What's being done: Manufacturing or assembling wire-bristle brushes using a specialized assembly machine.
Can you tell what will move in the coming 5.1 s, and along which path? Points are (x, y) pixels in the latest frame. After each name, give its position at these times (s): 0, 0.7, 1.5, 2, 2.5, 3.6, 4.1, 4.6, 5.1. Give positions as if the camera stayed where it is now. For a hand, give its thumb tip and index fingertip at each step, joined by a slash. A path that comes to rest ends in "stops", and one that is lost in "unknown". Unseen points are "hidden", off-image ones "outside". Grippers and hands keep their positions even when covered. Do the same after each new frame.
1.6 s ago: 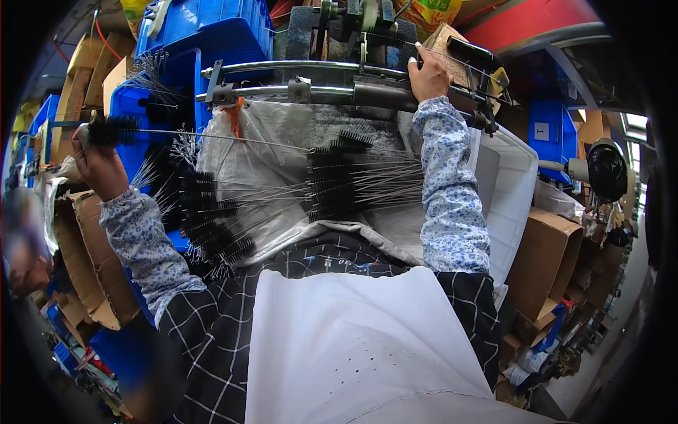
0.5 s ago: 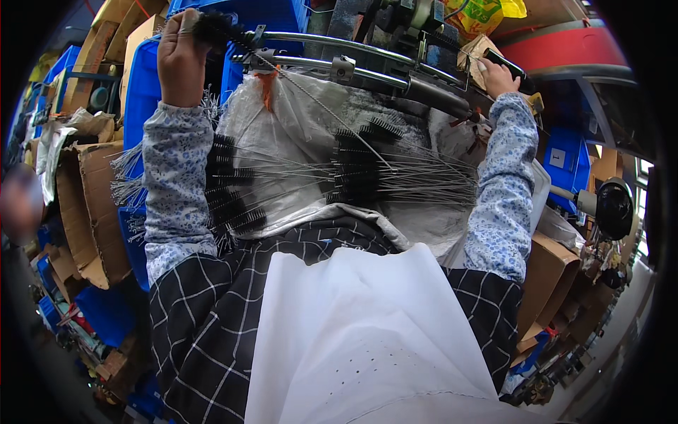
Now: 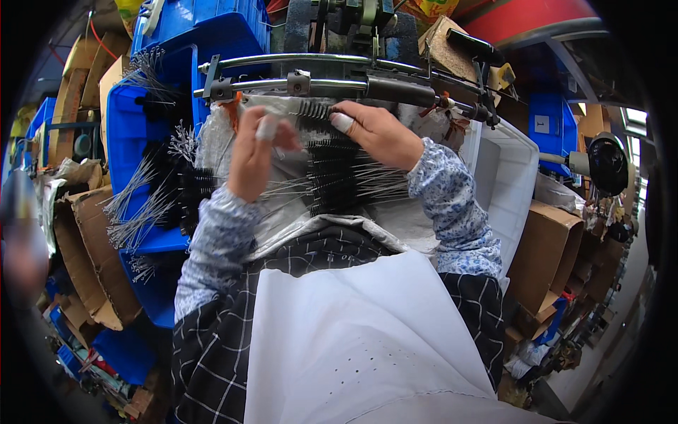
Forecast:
black bristle wire brush: (344, 114) (424, 47) (417, 39) (381, 28) (421, 37) hidden hidden hidden hidden
black bristle wire brush: hidden hidden (151, 191) (143, 196) (165, 168) (422, 44) (425, 47) (423, 33) (412, 38)
bunch of black wire brushes: (198, 201) (198, 201) (198, 201) (198, 201) (198, 201) (198, 201) (206, 186) (205, 172) (205, 172)
sliding metal machine carriage: (400, 90) (400, 90) (391, 90) (346, 84) (396, 87) (402, 89) (402, 89) (402, 89) (389, 87)
left hand: (264, 121)/(271, 119) (199, 211)/(196, 214) (81, 201)/(79, 192) (75, 209)/(72, 201) (88, 173)/(80, 163) (226, 284)/(222, 278) (203, 214)/(193, 201) (222, 241)/(220, 240) (208, 225)/(208, 226)
right hand: (347, 109)/(343, 98) (410, 46)/(404, 34) (416, 53)/(424, 39) (380, 46)/(386, 31) (429, 44)/(432, 36) (407, 43)/(408, 32) (411, 47)/(410, 35) (412, 44)/(409, 24) (414, 53)/(421, 38)

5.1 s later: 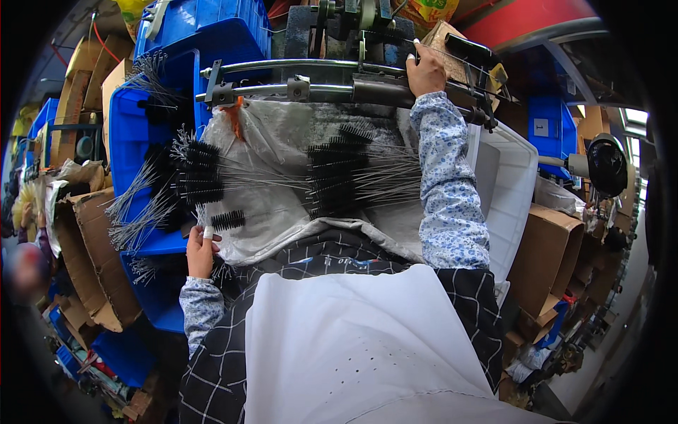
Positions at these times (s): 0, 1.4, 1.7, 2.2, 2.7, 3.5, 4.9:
black bristle wire brush: (408, 42) (433, 70) hidden hidden hidden hidden hidden
black bristle wire brush: (240, 218) (272, 139) (348, 128) (421, 52) (417, 45) (400, 39) hidden
black bristle wire brush: hidden hidden hidden hidden (215, 189) (127, 217) (357, 119)
left hand: (208, 229)/(209, 230) (193, 133)/(197, 119) (295, 129)/(296, 121) (179, 188)/(175, 188) (177, 182)/(176, 185) (73, 234)/(62, 230) (302, 106)/(307, 106)
right hand: (411, 57)/(417, 42) (455, 83)/(449, 76) (350, 134)/(347, 123) (405, 52)/(405, 40) (410, 50)/(399, 35) (402, 55)/(408, 41) (356, 126)/(351, 117)

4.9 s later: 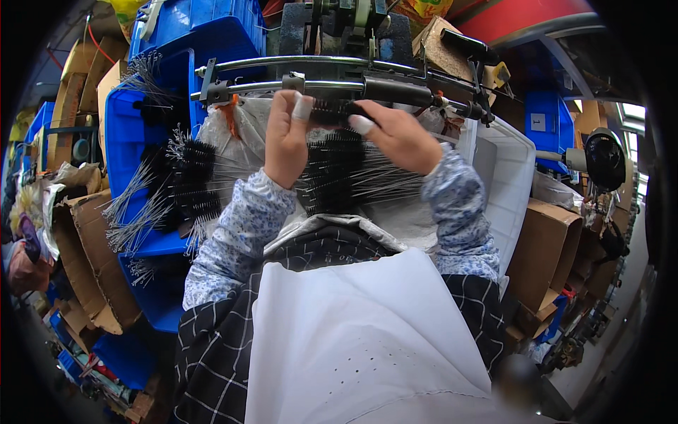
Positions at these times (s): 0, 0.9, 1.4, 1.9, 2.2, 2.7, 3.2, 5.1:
black bristle wire brush: (358, 114) (418, 39) (415, 38) (384, 31) (386, 32) (427, 47) hidden hidden
black bristle wire brush: hidden (207, 176) (168, 167) (134, 208) (164, 171) (236, 106) (356, 116) (379, 30)
sliding metal machine carriage: (398, 90) (398, 90) (390, 89) (355, 87) (356, 87) (402, 92) (402, 92) (347, 86)
left hand: (304, 101)/(309, 101) (160, 170)/(162, 172) (96, 163)/(99, 155) (81, 207)/(63, 209) (96, 172)/(86, 165) (141, 99)/(151, 88) (307, 106)/(310, 106) (87, 169)/(87, 162)
right hand: (357, 122)/(353, 113) (411, 45)/(396, 28) (413, 55)/(420, 41) (386, 49)/(391, 35) (388, 50)/(391, 36) (440, 50)/(444, 44) (353, 119)/(351, 112) (381, 49)/(387, 34)

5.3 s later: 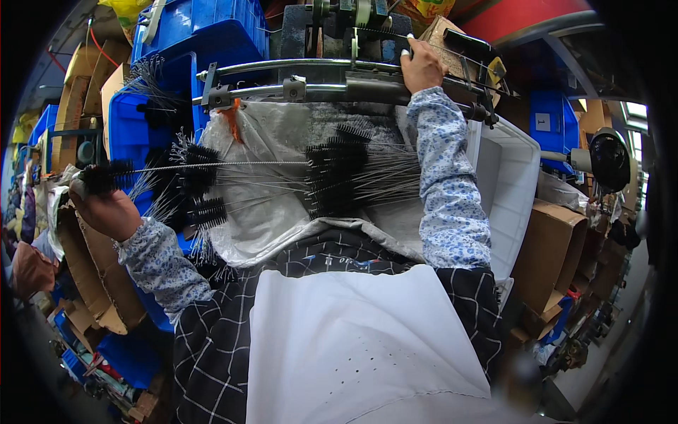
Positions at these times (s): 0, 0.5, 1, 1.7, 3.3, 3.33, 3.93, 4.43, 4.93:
black bristle wire brush: (404, 37) (444, 49) hidden hidden hidden hidden hidden hidden hidden
black bristle wire brush: (154, 169) (242, 112) (402, 63) (419, 52) (416, 41) (417, 42) (432, 61) hidden hidden
black bristle wire brush: hidden hidden hidden (213, 175) (136, 168) (136, 169) (304, 119) (334, 129) (427, 53)
sliding metal machine carriage: (381, 89) (405, 95) (405, 95) (405, 95) (393, 93) (394, 92) (403, 94) stops
left hand: (98, 174)/(87, 170) (158, 92)/(165, 85) (209, 126)/(208, 123) (180, 167)/(179, 167) (58, 182)/(57, 170) (60, 184)/(55, 177) (220, 79)/(229, 77) (258, 100)/(263, 97) (172, 187)/(167, 185)
right hand: (406, 54)/(410, 40) (458, 59)/(454, 53) (388, 73)/(387, 61) (408, 50)/(403, 38) (413, 53)/(415, 42) (416, 53)/(418, 43) (453, 78)/(447, 69) (402, 121)/(390, 107) (411, 53)/(413, 44)

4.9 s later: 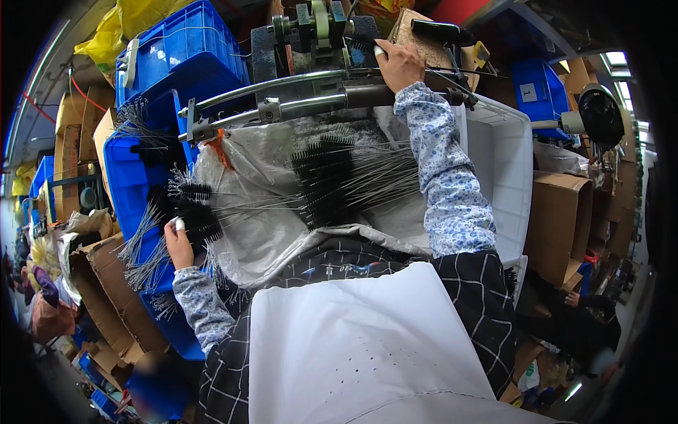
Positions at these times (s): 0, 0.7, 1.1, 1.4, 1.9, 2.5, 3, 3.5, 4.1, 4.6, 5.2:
black bristle wire brush: (394, 49) (391, 47) (391, 39) (375, 37) (335, 38) (398, 38) hidden hidden hidden hidden hidden
black bristle wire brush: hidden (207, 207) (142, 224) (145, 223) (165, 214) (190, 163) (330, 116) (383, 49) (381, 35) (368, 37) (343, 38)
black bristle wire brush: hidden (213, 167) (213, 167) (213, 167) (213, 167) (213, 167) (213, 167) (213, 167) (202, 168) (135, 212) (158, 196)
sliding metal machine carriage: (377, 94) (377, 94) (376, 96) (360, 95) (312, 102) (372, 95) (372, 95) (372, 95) (372, 95) (350, 96) (322, 98)
left hand: (175, 220)/(170, 219) (160, 207)/(162, 203) (104, 242)/(86, 243) (100, 241)/(93, 245) (107, 224)/(104, 224) (120, 173)/(117, 164) (252, 116)/(253, 112) (173, 158)/(171, 159) (156, 161)/(160, 158) (100, 228)/(87, 228) (95, 208)/(100, 196)
right hand: (379, 53)/(379, 43) (380, 49)/(376, 41) (392, 52)/(399, 34) (381, 55)/(384, 39) (343, 55)/(345, 39) (406, 40)/(410, 30) (345, 125)/(337, 111) (373, 52)/(369, 40) (375, 48)/(367, 29) (374, 55)/(378, 38) (349, 55)/(351, 40)

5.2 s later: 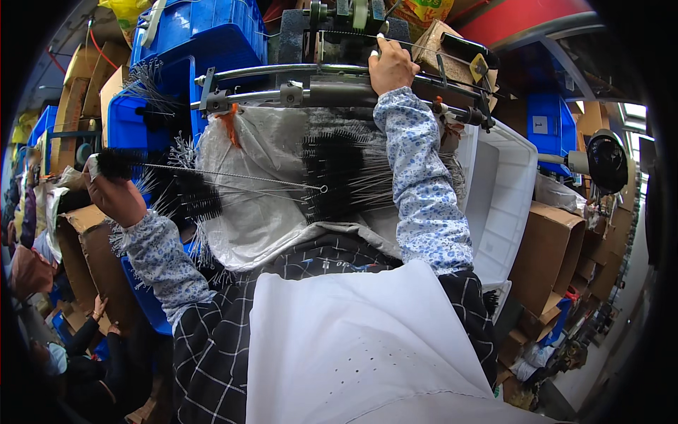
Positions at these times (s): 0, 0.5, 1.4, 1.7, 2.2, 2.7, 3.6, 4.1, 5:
black bristle wire brush: (373, 36) (364, 34) (442, 57) hidden hidden hidden hidden hidden hidden
black bristle wire brush: (161, 166) (148, 184) (183, 148) (361, 130) (415, 57) (412, 55) (401, 42) (367, 35) hidden
black bristle wire brush: hidden hidden hidden hidden hidden (212, 173) (136, 195) (171, 181) (287, 125)
sliding metal machine carriage: (344, 92) (332, 89) (395, 98) (395, 98) (395, 98) (395, 98) (378, 94) (337, 94) (388, 97)
left hand: (90, 170)/(97, 157) (108, 165)/(95, 158) (152, 114)/(160, 107) (295, 130)/(296, 125) (168, 181)/(171, 177) (180, 159)/(182, 158) (86, 193)/(75, 186) (119, 173)/(96, 163) (214, 96)/(221, 90)
right hand: (376, 55)/(381, 40) (375, 54)/(381, 37) (458, 69)/(453, 60) (371, 140)/(363, 131) (404, 57)/(403, 45) (400, 54)/(398, 43) (403, 59)/(409, 43) (371, 53)/(376, 39) (427, 108)/(418, 100)

